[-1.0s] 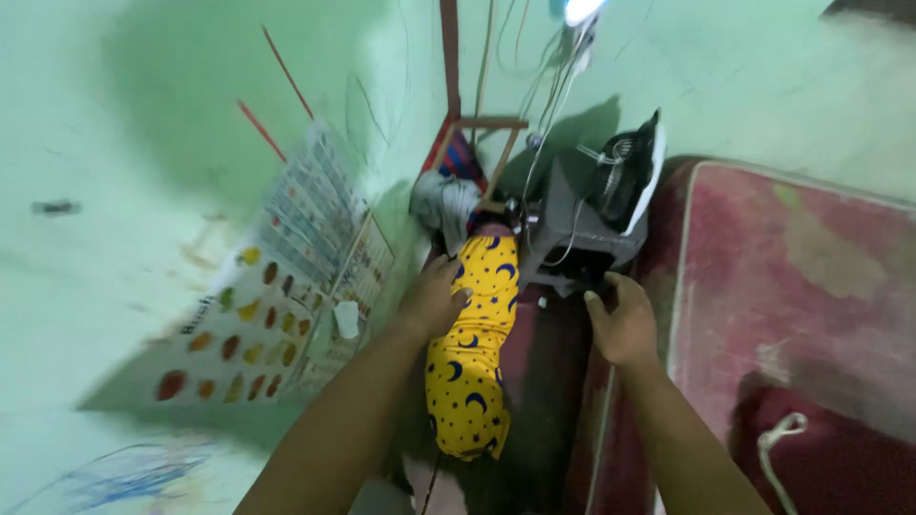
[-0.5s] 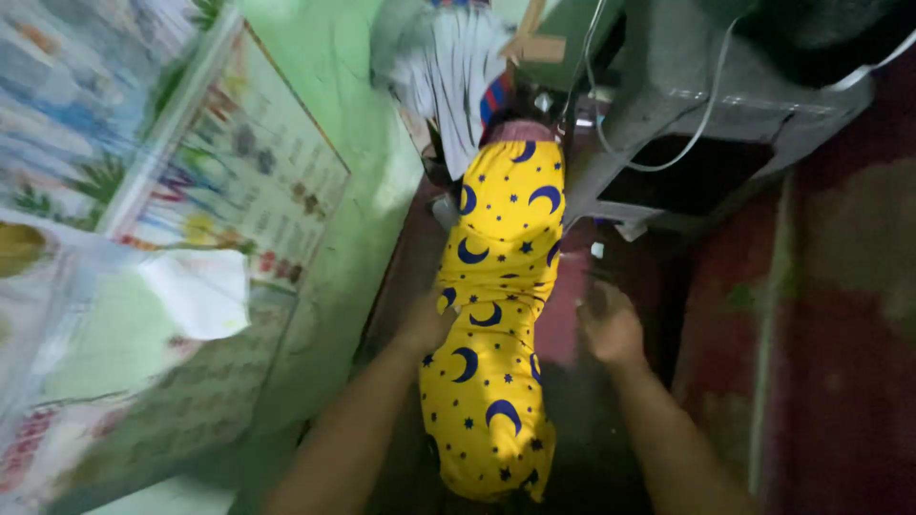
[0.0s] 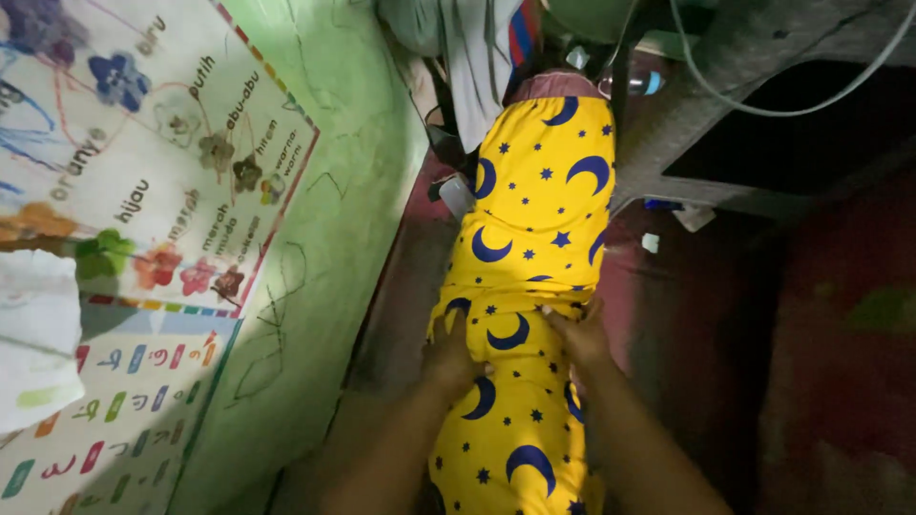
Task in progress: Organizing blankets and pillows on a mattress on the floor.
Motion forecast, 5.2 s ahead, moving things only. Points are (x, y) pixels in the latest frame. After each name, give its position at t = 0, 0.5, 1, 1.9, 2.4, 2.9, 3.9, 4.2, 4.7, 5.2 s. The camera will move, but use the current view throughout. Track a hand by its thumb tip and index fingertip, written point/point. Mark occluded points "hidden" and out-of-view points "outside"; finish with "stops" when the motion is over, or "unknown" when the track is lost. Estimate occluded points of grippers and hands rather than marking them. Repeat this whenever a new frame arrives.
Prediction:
yellow moon-and-star bolster pillow: (521, 315) (554, 379) hidden hidden hidden hidden hidden hidden hidden hidden
left hand: (491, 369)/(456, 309) (489, 393)/(481, 372) (553, 451)/(533, 360) unknown
right hand: (545, 308)/(576, 290) (554, 372)/(558, 342) outside unknown

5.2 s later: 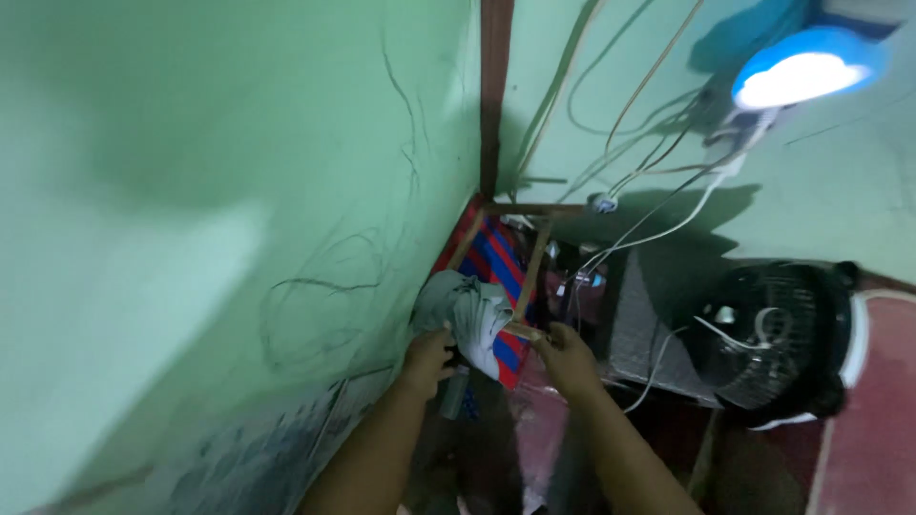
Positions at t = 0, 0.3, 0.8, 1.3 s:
wooden rack with draped grey cloth: (494, 283) (503, 295) (474, 265) (472, 241)
left hand: (454, 328)/(450, 332) (463, 327)/(471, 334) (444, 306)/(451, 300) (442, 273)/(441, 287)
right hand: (533, 340)/(547, 327) (531, 349)/(531, 345) (505, 331)/(501, 322) (491, 295)/(491, 285)

